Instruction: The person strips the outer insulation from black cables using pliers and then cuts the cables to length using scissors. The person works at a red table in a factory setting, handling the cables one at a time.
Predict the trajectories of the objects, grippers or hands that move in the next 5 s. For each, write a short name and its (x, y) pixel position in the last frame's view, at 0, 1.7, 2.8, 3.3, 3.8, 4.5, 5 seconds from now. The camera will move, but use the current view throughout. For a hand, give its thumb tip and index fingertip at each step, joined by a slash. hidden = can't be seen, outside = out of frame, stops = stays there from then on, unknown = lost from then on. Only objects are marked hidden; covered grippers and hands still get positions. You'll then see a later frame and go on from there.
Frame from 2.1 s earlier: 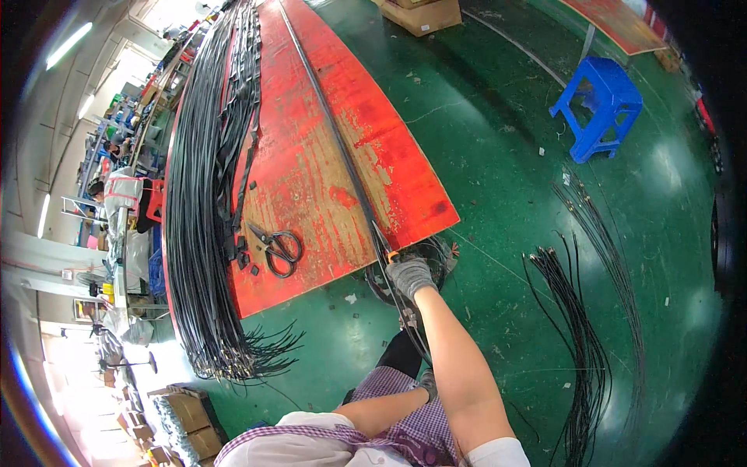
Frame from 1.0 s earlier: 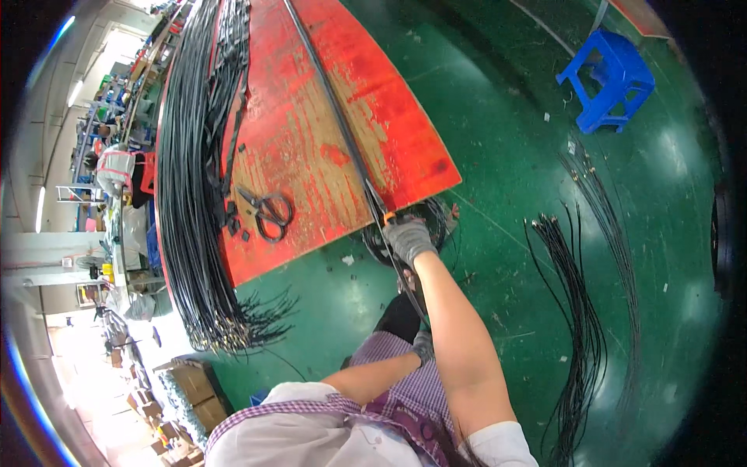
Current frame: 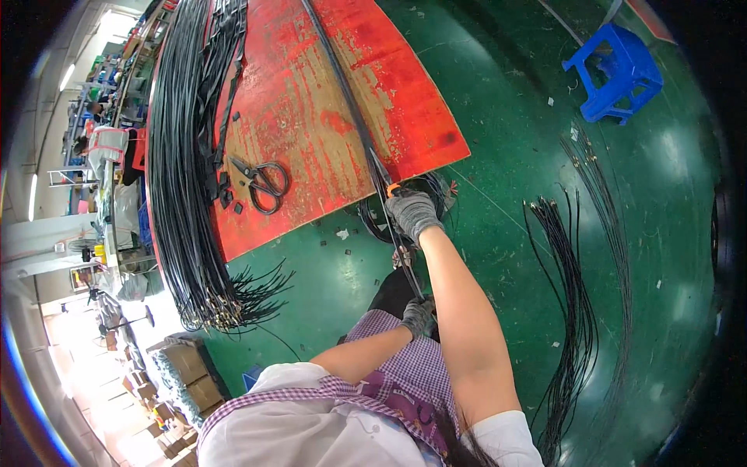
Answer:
orange-handled pliers: (390, 187) (399, 190) (389, 162) (407, 160) (419, 177) (372, 146) (375, 132)
long black sleeved cable: (349, 99) (330, 49) (327, 58) (337, 57) (345, 56) (295, 42) (299, 12)
left hand: (426, 311)/(428, 303) (350, 239)/(354, 231) (377, 159)/(382, 158) (369, 137)/(370, 145) (372, 148)/(372, 149) (347, 140)/(360, 135) (364, 116)/(376, 118)
right hand: (391, 203)/(395, 208) (396, 201)/(400, 198) (391, 178)/(395, 184) (405, 176)/(409, 185) (413, 197)/(415, 199) (376, 158)/(374, 163) (378, 151)/(372, 153)

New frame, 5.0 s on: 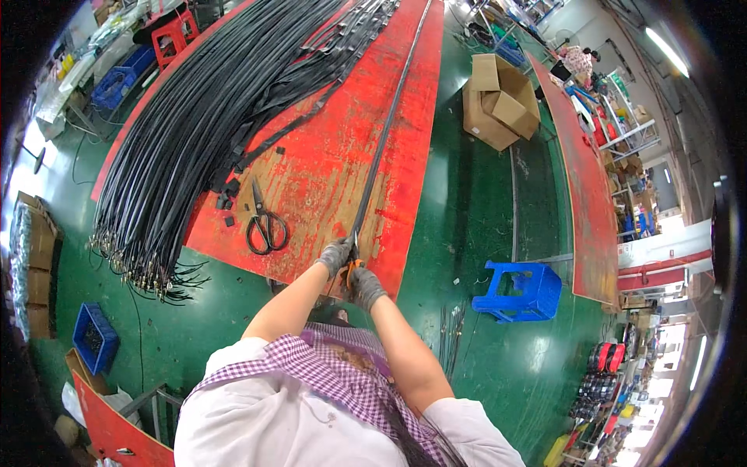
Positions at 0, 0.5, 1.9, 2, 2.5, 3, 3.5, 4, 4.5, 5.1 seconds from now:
orange-handled pliers: (354, 263) (368, 244) (361, 239) (367, 236) (374, 240) (373, 233) (369, 238) (371, 236) (377, 230) (372, 234)
long black sleeved cable: (384, 140) (382, 151) (384, 118) (390, 114) (388, 118) (389, 116) (386, 144) stops
thin black wire: (347, 271) hidden (340, 263) (347, 268) (325, 275) (326, 269) (332, 274) (339, 263) (347, 253) (357, 241)
left hand: (349, 238)/(354, 243) (365, 234)/(358, 238) (334, 286)/(335, 285) (336, 299)/(335, 295) (255, 331)/(251, 327) (236, 331)/(233, 326) (260, 319)/(259, 321) (351, 229)/(349, 225) (366, 222)/(367, 227) (356, 254)/(361, 256)
right hand: (347, 274)/(343, 272) (366, 250)/(365, 255) (359, 241)/(358, 249) (363, 243)/(363, 249) (370, 246)/(369, 249) (369, 244)/(368, 246) (367, 244)/(366, 249) (372, 245)/(368, 246) (374, 243)/(372, 245) (366, 245)/(366, 249)

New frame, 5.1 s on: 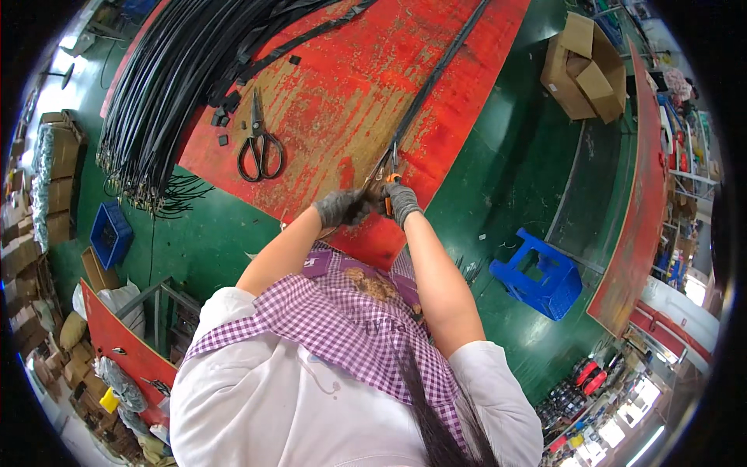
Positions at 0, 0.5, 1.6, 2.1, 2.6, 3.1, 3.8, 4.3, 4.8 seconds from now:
orange-handled pliers: (392, 176) (395, 178) (324, 133) stops
large black scissors: (259, 141) (259, 141) (260, 139) (343, 229) (362, 216) (363, 208) (365, 204) stops
long black sleeved cable: (432, 79) (450, 54) (410, 75) (404, 92) (400, 114) (397, 107) (400, 105) (395, 95) (417, 51)
thin black wire: (369, 183) (366, 200) (302, 251) (313, 249) (324, 254) (336, 245) stops
left hand: (364, 198)/(370, 202) (350, 219)/(357, 217) (291, 265)/(296, 259) (296, 266)/(301, 265) (317, 268)/(322, 264) (332, 258)/(337, 252) (338, 250)/(344, 249) stops
right hand: (382, 187)/(382, 191) (387, 189)/(388, 190) (261, 169)/(273, 137) (338, 225)/(340, 227) (355, 211)/(353, 221) (359, 203)/(357, 215) (359, 202)/(357, 205) stops

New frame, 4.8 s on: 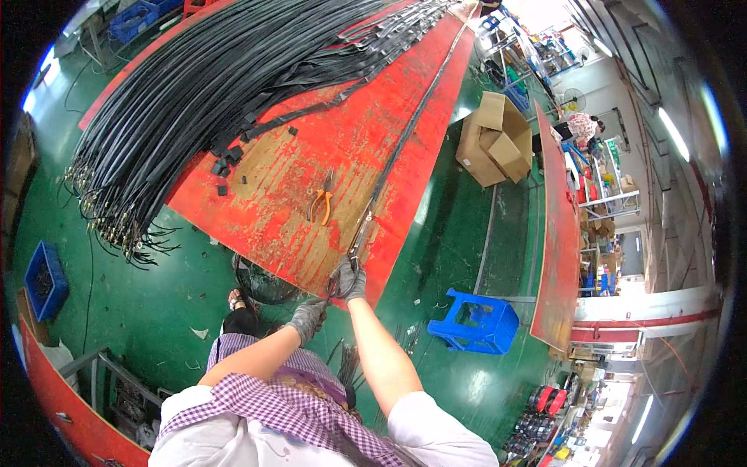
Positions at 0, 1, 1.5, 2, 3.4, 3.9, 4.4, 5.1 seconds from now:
large black scissors: (351, 257) (354, 256) (354, 256) (352, 250) (353, 253) (357, 258) (354, 315) (333, 300)
long black sleeved cable: (403, 140) (391, 160) (391, 160) (390, 155) (382, 168) (381, 168) (384, 166) (397, 140)
thin black wire: (328, 299) (329, 294) (329, 294) (327, 293) (331, 290) (331, 291) (324, 286) (314, 289)
left hand: (327, 302)/(329, 302) (324, 297)/(329, 293) (323, 295)/(330, 300) (321, 303)/(328, 295) (328, 295)/(331, 296) (329, 295)/(331, 298) (320, 289)/(323, 292) (311, 293)/(313, 292)
right hand: (344, 258)/(342, 264) (347, 255)/(345, 263) (345, 256)/(343, 264) (345, 254)/(345, 258) (347, 254)/(346, 261) (348, 260)/(348, 263) (350, 324)/(352, 316) (338, 303)/(337, 304)

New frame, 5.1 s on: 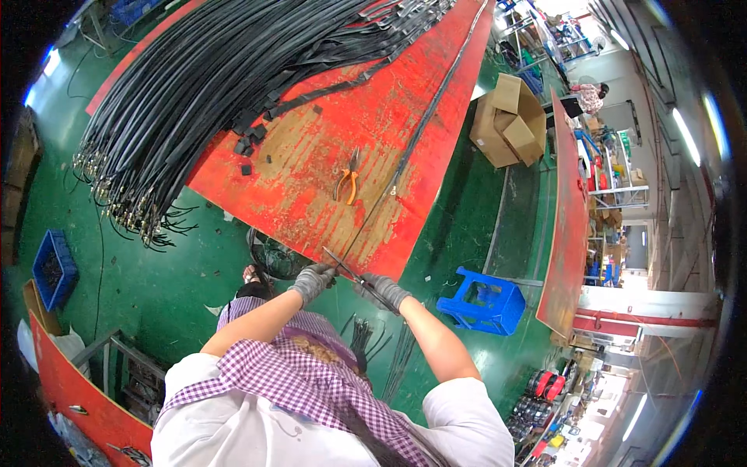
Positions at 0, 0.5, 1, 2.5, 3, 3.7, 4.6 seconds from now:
large black scissors: (356, 278) (300, 194) (292, 179) stops
long black sleeved cable: (423, 123) (423, 141) (427, 143) (239, 43) (211, 105) (200, 114) hidden
thin black wire: (337, 267) (331, 297) (363, 297) (294, 270) hidden hidden (290, 271)
left hand: (334, 271)/(336, 271) (325, 298)/(327, 299) (387, 182)/(376, 171) (151, 149)/(154, 159) (146, 205)/(151, 199) (157, 215)/(160, 215) (212, 217)/(210, 208)
right hand: (360, 282)/(359, 282) (300, 201)/(310, 190) (360, 312)/(359, 299) (299, 298)/(298, 287) (305, 310)/(304, 297) (301, 297)/(305, 297) (291, 289)/(288, 276)

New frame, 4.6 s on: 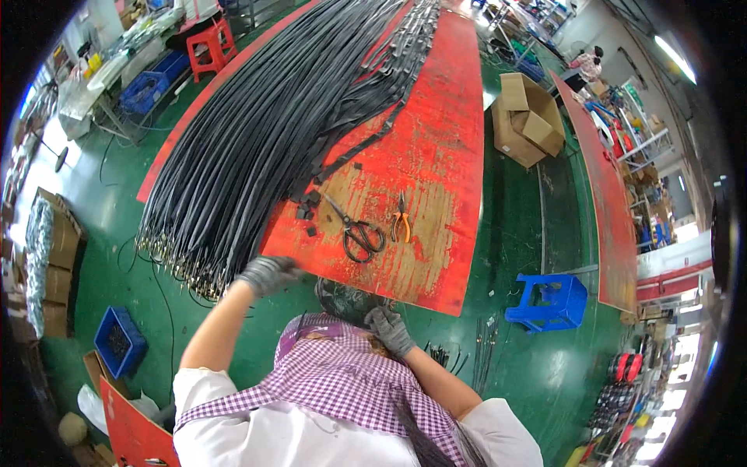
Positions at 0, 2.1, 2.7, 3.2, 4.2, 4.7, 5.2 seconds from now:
flat black cable sleeve: (368, 142) (405, 96) (459, 89) (447, 147) (540, 240) hidden hidden
thin black wire: (371, 311) (330, 230) (327, 228) (364, 276) (433, 364) (443, 377) (456, 370)
left hand: (295, 276)/(291, 269) (340, 241)/(336, 235) (337, 240)/(333, 231) (337, 236)/(333, 227) (438, 357)/(437, 356) (447, 376)/(445, 372) (458, 376)/(456, 369)
right hand: (374, 326)/(370, 315) (396, 124)/(394, 128) (457, 141)/(452, 147) (435, 224)/(432, 230) (410, 438)/(407, 440) (425, 425)/(420, 427) (444, 390)/(445, 392)

